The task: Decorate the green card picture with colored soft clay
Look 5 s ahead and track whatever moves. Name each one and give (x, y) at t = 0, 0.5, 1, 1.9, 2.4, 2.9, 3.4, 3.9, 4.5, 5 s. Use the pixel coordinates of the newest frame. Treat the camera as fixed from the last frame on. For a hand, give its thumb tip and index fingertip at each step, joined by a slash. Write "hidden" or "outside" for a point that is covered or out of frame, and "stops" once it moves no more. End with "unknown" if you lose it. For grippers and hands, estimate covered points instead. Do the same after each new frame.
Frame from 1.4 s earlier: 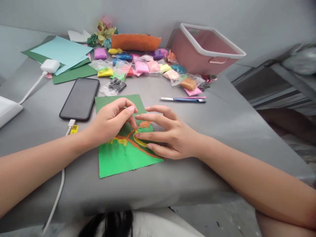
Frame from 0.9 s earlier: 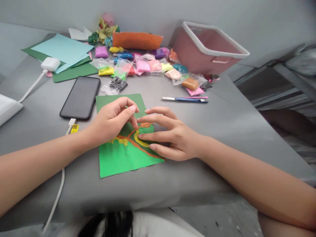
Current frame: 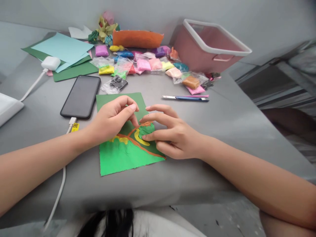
green card with clay picture: (127, 134) (126, 133) (126, 134) (127, 131) (128, 130) (128, 129) (129, 128) (133, 128) (135, 134) (130, 131)
blue metal sculpting tool: (186, 98) (186, 98) (180, 105) (165, 124) (165, 125) (167, 126) (176, 125) (181, 127) (181, 123) (188, 119)
left hand: (137, 106)/(136, 113) (144, 117)/(133, 126) (133, 130)/(129, 115) unknown
right hand: (157, 138)/(145, 141) (179, 93)/(177, 91) (169, 107)/(165, 105) (156, 130)/(145, 133) (156, 131)/(144, 136) (159, 133)/(145, 137) (163, 124)/(153, 122) (169, 131)/(153, 131) (172, 127)/(154, 127) (173, 124)/(156, 122)

